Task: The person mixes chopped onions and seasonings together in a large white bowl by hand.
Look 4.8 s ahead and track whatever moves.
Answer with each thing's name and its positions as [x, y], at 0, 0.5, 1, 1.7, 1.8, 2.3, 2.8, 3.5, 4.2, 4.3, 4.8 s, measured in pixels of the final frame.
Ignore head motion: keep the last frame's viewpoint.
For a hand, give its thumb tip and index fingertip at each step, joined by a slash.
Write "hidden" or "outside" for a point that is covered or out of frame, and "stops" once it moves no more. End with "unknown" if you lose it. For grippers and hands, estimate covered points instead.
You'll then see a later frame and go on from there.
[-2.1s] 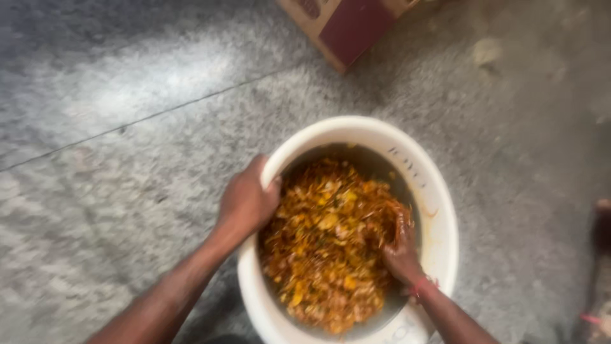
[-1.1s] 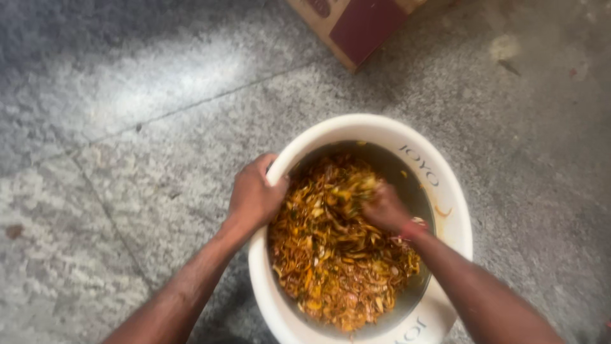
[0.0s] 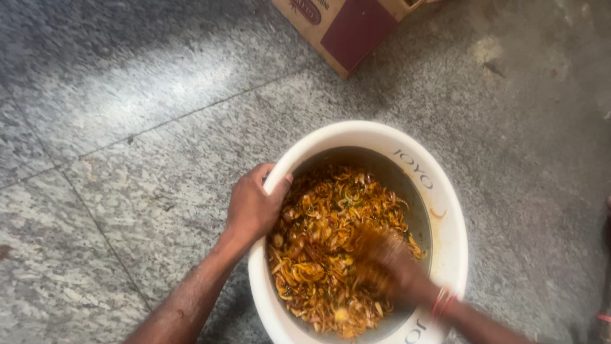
large white plastic bowl: [358, 243] [362, 240] [371, 226] [362, 235] [367, 224] [363, 222] [361, 229] [368, 231] [359, 229] stops
seasoned chopped onion mixture: [339, 248] [342, 257] [344, 221] [341, 235] [348, 224] [344, 238] [343, 231] [348, 234] [342, 226] [344, 227] [338, 226]
left hand: [289, 175]/[285, 176] [287, 176]/[282, 173] [278, 179]/[273, 176] [278, 180]/[269, 162] [273, 187]/[264, 171] [274, 187]/[269, 174] [280, 185]/[273, 173] [289, 175]/[273, 172] [285, 180]/[271, 174] [284, 181]/[269, 173] [282, 177]/[273, 168]
right hand: [362, 271]/[355, 249] [315, 291]/[310, 244] [378, 189]/[370, 161] [391, 195]/[414, 178] [376, 161]/[379, 156] [350, 253]/[329, 218] [374, 191]/[374, 170] [304, 264]/[291, 234] [360, 204]/[366, 178] [356, 199]/[352, 173] [381, 265]/[379, 218]

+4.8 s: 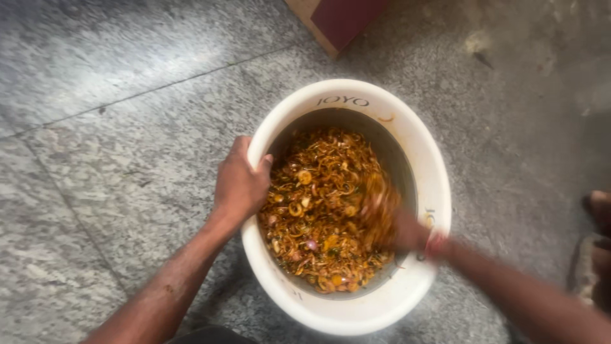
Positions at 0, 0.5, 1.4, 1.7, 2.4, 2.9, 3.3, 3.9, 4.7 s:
large white plastic bowl: [346, 206] [344, 210] [359, 205] [353, 197] [357, 197] [351, 193] [353, 201] stops
seasoned chopped onion mixture: [327, 210] [321, 209] [328, 225] [330, 218] [327, 219] [327, 218] [336, 209] [340, 211] [337, 207]
left hand: [270, 155]/[261, 146] [257, 243]/[235, 225] [259, 174]/[252, 163] [258, 175]/[251, 167] [258, 174]/[251, 166] [259, 174]/[252, 166] [262, 176]/[256, 165] [266, 174]/[260, 163] [261, 171]/[256, 163]
right hand: [369, 248]/[367, 202] [369, 218]/[366, 189] [297, 205]/[291, 181] [334, 228]/[331, 220] [307, 174]/[309, 158] [344, 175]/[351, 187] [384, 149]/[381, 144] [304, 247]/[291, 208] [374, 155]/[368, 152]

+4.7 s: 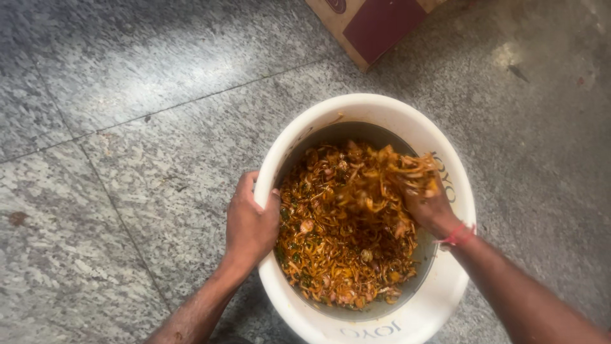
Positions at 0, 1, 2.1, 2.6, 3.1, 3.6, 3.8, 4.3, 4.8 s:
large white plastic bowl: [365, 223] [365, 223] [363, 241] [367, 255] [354, 245] [352, 235] stops
seasoned chopped onion mixture: [347, 226] [343, 223] [340, 236] [344, 248] [332, 241] [331, 246] [336, 239] [333, 241] [334, 257]
left hand: [273, 190]/[270, 180] [273, 191]/[268, 182] [272, 215]/[263, 210] [313, 152]/[307, 138] [276, 185]/[273, 183] [276, 181]/[275, 180] [277, 183]/[274, 180] [275, 184]/[273, 177] [280, 184]/[278, 181]
right hand: [388, 177]/[381, 172] [334, 223]/[323, 189] [360, 304]/[357, 251] [387, 198]/[385, 187] [348, 173]/[352, 164] [331, 280]/[316, 259] [335, 247]/[335, 234] [343, 167]/[340, 164] [367, 278]/[351, 257]

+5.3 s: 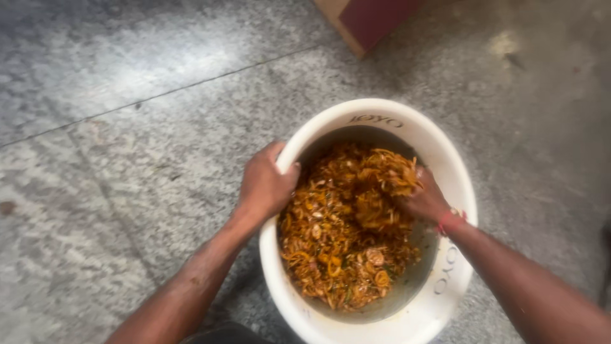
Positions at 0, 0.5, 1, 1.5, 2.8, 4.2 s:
right hand: [384, 183]/[386, 173] [335, 176]/[341, 149] [354, 251]/[330, 239] [357, 175]/[359, 147] [398, 184]/[395, 182] [391, 188]/[392, 172]

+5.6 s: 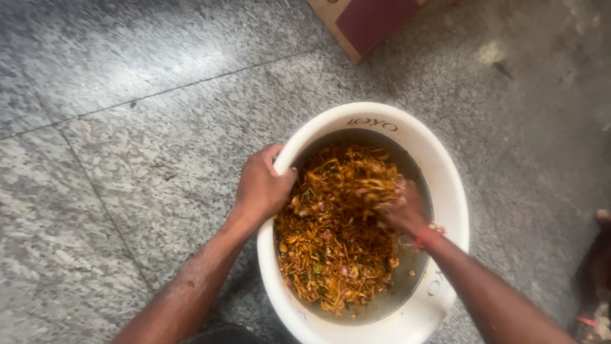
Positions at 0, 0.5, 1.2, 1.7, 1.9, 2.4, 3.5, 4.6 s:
right hand: [372, 201]/[387, 178] [286, 245]/[296, 223] [371, 197]/[381, 158] [344, 244]/[347, 224] [383, 202]/[380, 188] [369, 169]/[377, 157] [399, 193]/[396, 185] [374, 260]/[370, 228]

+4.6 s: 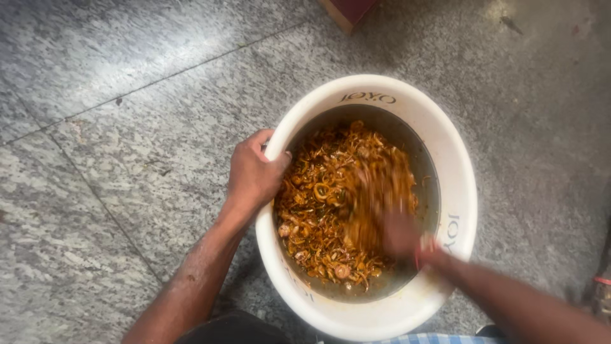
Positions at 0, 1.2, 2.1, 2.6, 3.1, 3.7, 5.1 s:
right hand: [376, 240]/[371, 208] [358, 263]/[336, 234] [342, 155]/[357, 136] [345, 214]/[330, 204] [381, 183]/[389, 162] [314, 242]/[300, 228] [369, 246]/[360, 240]

